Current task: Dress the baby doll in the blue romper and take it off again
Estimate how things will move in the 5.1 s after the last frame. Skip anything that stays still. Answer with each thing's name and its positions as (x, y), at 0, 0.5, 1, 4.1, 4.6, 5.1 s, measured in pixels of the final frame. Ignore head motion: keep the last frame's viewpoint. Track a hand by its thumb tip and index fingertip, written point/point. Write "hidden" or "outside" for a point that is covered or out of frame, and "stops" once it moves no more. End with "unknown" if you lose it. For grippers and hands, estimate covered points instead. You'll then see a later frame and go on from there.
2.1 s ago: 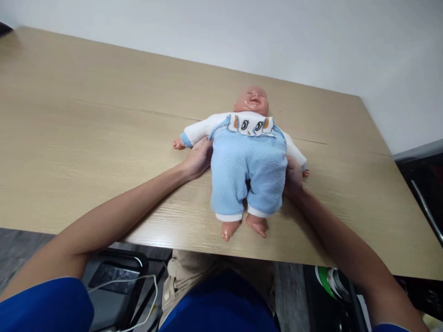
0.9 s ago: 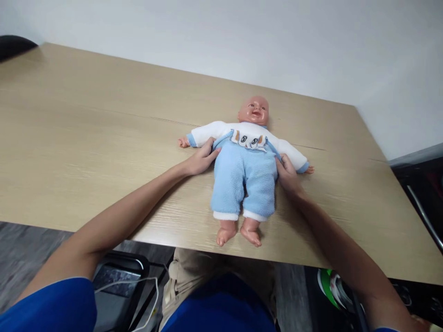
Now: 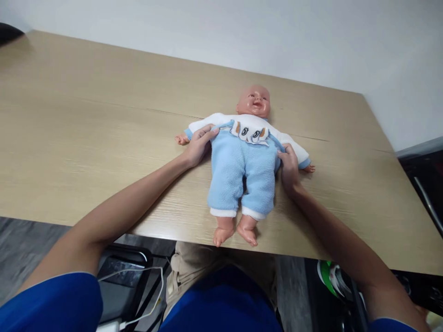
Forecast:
left hand: (221, 129)/(217, 138) (221, 129)/(217, 137) (219, 127)/(218, 132) (235, 117)/(233, 116) unknown
right hand: (275, 149)/(278, 155) (273, 141)/(276, 145) (266, 116)/(270, 119) (242, 117)/(252, 122) (244, 122)/(252, 127) (242, 123)/(250, 128)

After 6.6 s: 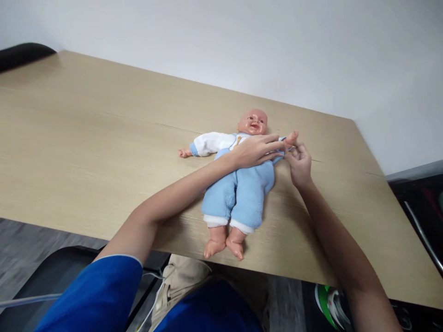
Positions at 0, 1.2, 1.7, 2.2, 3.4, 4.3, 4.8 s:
left hand: (281, 155)/(283, 152) (270, 145)/(266, 146) (267, 141)/(264, 140) (262, 143)/(267, 140) (225, 148)/(221, 148) (274, 163)/(279, 150) (274, 155)/(277, 144)

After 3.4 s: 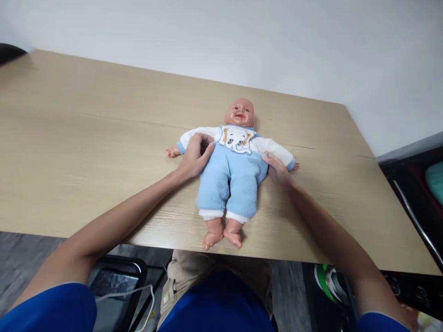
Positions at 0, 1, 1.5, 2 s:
blue romper: (231, 175) (230, 176) (229, 178) (222, 175)
left hand: (216, 142)/(213, 142) (267, 153)/(271, 139) (266, 145)/(269, 134) (244, 105)/(245, 109)

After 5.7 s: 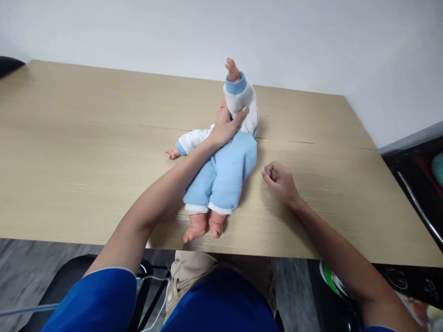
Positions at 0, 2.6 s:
baby doll: (228, 155) (219, 319)
blue romper: (221, 173) (262, 292)
left hand: (250, 105)/(249, 103) (194, 285)/(203, 260)
right hand: (261, 173)/(270, 178) outside

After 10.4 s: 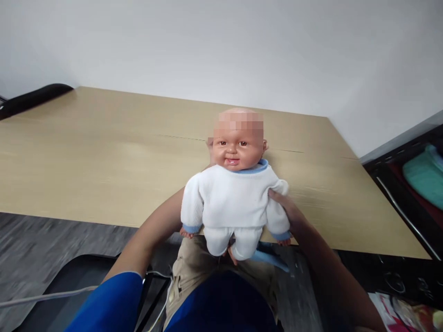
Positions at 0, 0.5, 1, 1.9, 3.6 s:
baby doll: (235, 203) (235, 186) (232, 170) (232, 165) (232, 165)
right hand: (263, 189)/(258, 187) (256, 168)/(253, 169) (255, 174)/(261, 167) (256, 178)/(260, 169) (258, 178)/(260, 171)

